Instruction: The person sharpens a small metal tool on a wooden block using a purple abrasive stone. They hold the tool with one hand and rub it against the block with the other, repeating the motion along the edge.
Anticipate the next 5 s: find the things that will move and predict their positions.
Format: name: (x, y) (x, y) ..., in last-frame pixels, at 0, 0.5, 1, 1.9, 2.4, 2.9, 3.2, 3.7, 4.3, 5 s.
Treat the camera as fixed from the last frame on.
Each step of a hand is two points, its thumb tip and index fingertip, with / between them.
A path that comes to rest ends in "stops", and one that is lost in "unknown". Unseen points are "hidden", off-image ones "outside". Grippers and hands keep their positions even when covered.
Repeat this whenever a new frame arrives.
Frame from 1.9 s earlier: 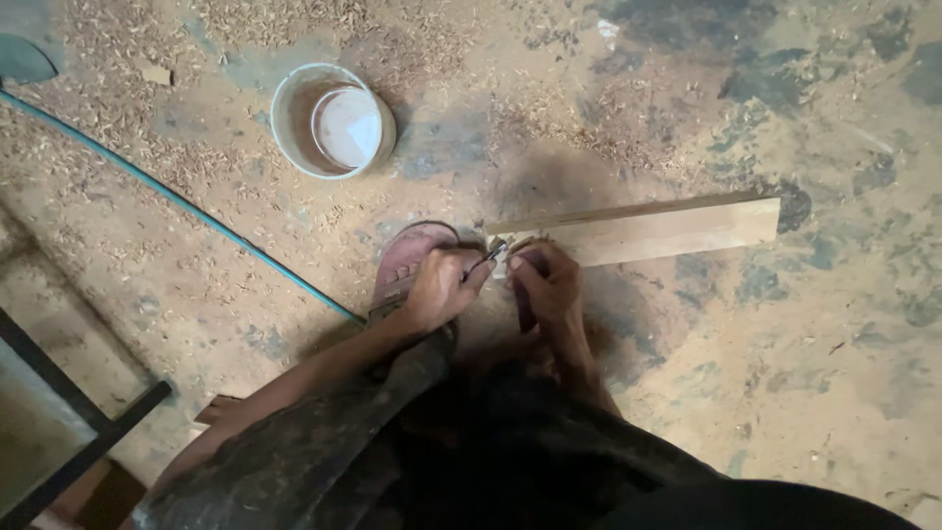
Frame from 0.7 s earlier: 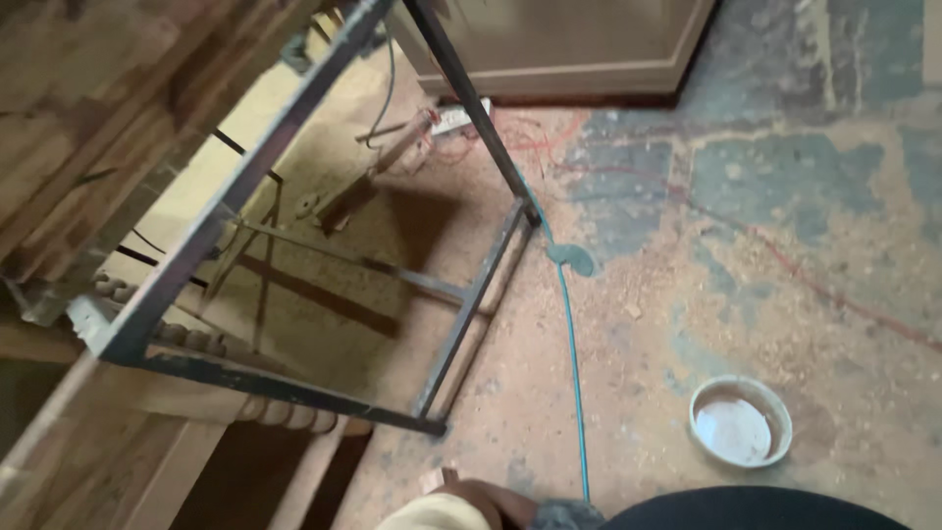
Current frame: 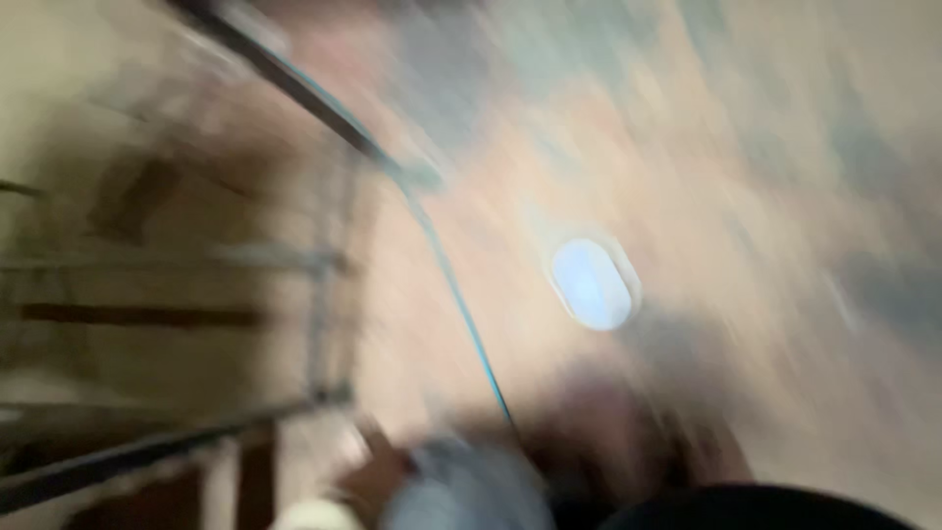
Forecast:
small metal tool bit: hidden (672, 443) (666, 441) (634, 428) (645, 431) (656, 435) stops
purple abrasive stone: hidden (689, 477) (682, 476) (693, 466) (741, 507) (684, 474) (697, 483) (681, 477) (676, 470) (693, 478)
left hand: (657, 409)/(642, 426) (668, 454)/(650, 476) (659, 452)/(638, 469) (645, 436)/(634, 442) (708, 482)/(702, 477) (648, 448)/(632, 466) (646, 446)/(631, 467) (649, 451)/(631, 469) (650, 448)/(632, 466) (642, 441)/(627, 464)
right hand: (655, 362)/(660, 369) (695, 449)/(698, 453) (684, 450)/(683, 458) (676, 436)/(687, 432) (736, 432)/(732, 433) (675, 443)/(681, 450) (699, 452)/(695, 465) (679, 447)/(682, 451) (672, 444)/(675, 443) (699, 450)/(696, 461)

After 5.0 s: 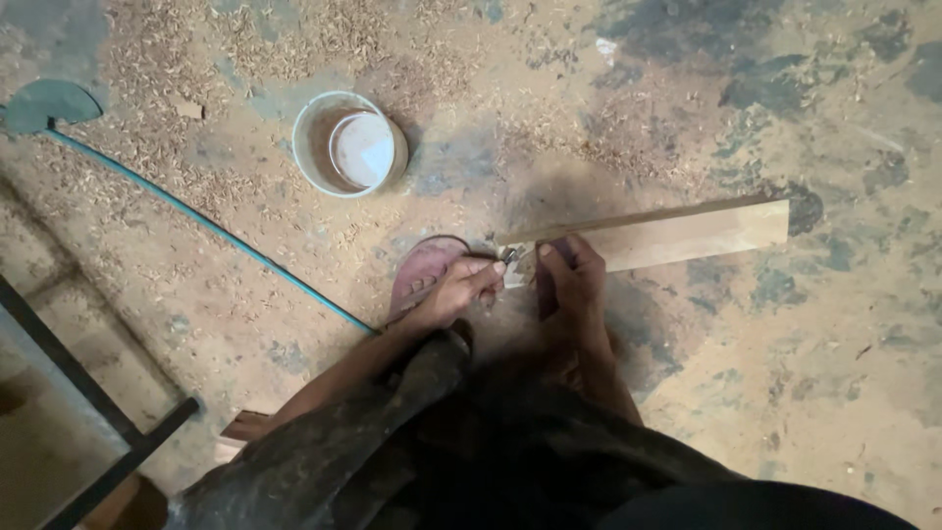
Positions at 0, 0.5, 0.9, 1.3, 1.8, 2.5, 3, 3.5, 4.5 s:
purple abrasive stone: (548, 277) (539, 286) (551, 276) (570, 272) (531, 289) (547, 288) stops
left hand: (498, 267)/(496, 293) (505, 271)/(500, 294) (511, 266)/(505, 290) (509, 268)/(504, 290) (514, 268)/(507, 285) stops
right hand: (544, 250)/(545, 261) (531, 261)/(532, 261) (540, 253)/(544, 255) (559, 263)/(557, 250) (525, 273)/(520, 261) (545, 261)/(541, 258) (531, 253)/(528, 264) (531, 260)/(531, 263) (537, 255)/(539, 263)

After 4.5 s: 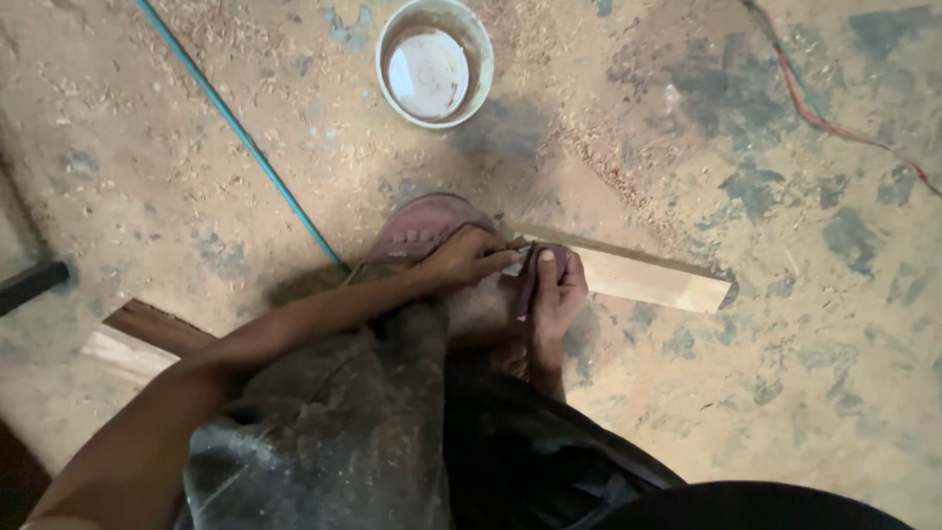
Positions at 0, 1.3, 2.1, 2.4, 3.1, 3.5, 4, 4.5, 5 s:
left hand: (514, 259)/(493, 270) (514, 260)/(497, 266) (515, 263)/(502, 270) (516, 261)/(504, 267) (514, 269)/(506, 264) (516, 270)/(502, 268) (517, 270)/(504, 266) (516, 269)/(503, 266) (497, 252)/(497, 243)

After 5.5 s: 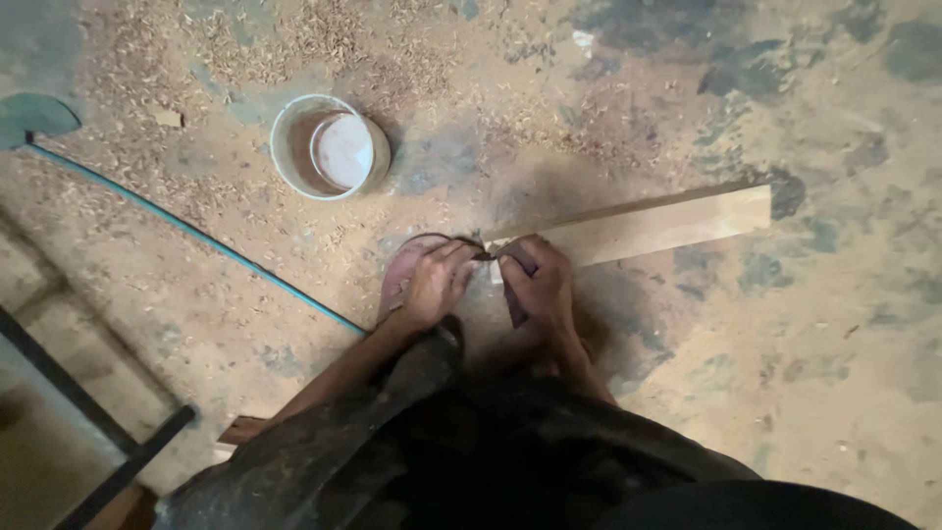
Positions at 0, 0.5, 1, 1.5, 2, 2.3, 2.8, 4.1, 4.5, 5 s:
purple abrasive stone: (515, 286) (509, 287) (503, 282) (506, 286) (512, 282) (504, 283) (510, 287) (487, 284) (528, 272) (520, 286)
right hand: (507, 257)/(509, 250) (497, 262)/(499, 256) (493, 253)/(500, 249) (499, 260)/(505, 253) (508, 255)/(512, 250) (497, 258)/(502, 250) (502, 261)/(509, 258) (475, 255)/(480, 256) (522, 244)/(520, 252) (514, 262)/(517, 252)

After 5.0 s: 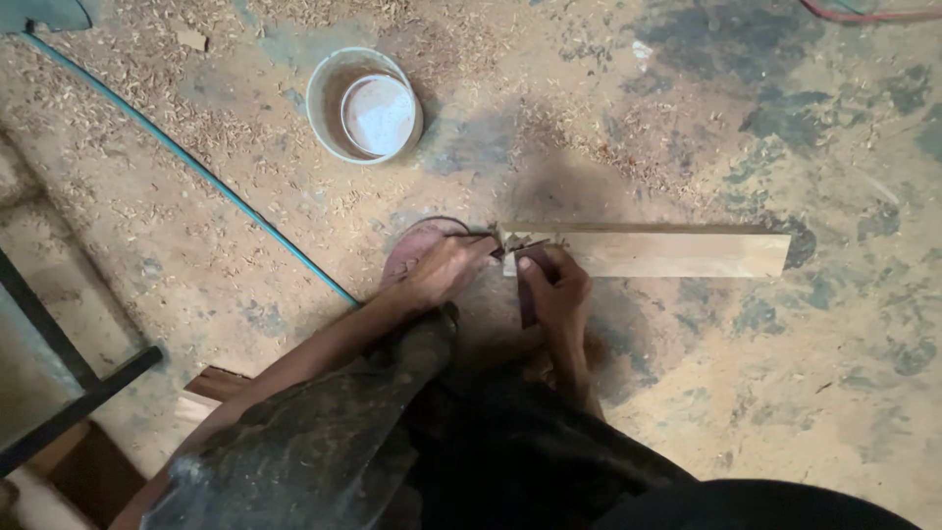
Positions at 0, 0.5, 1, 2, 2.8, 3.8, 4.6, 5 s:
purple abrasive stone: (528, 286) (521, 283) (516, 273) (542, 258) (527, 276) (535, 276) (522, 279) (529, 267)
right hand: (527, 260)/(532, 251) (520, 250)/(525, 249) (518, 243)/(520, 244) (542, 226)/(544, 225) (527, 246)/(529, 246) (537, 245)/(537, 251) (522, 244)/(531, 244) (534, 239)/(540, 243)

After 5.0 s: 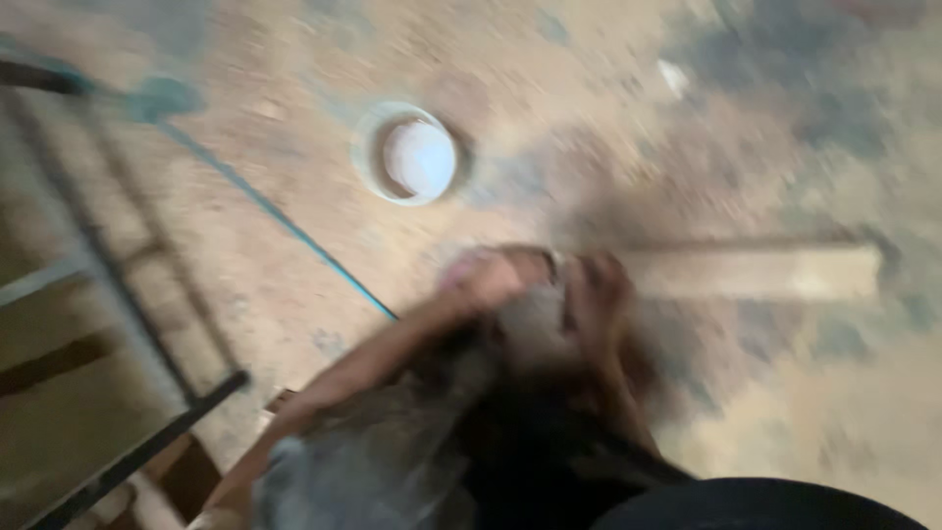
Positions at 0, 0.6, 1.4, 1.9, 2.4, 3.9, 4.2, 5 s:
small metal tool bit: (551, 268) hidden hidden outside outside outside outside outside
purple abrasive stone: (573, 293) (605, 270) (804, 318) outside outside outside outside outside
left hand: (533, 281)/(550, 265) (433, 136)/(430, 128) (512, 93)/(519, 81) outside outside outside outside outside
right hand: (577, 266)/(583, 269) (611, 236)/(615, 239) (809, 272)/(797, 293) outside outside unknown

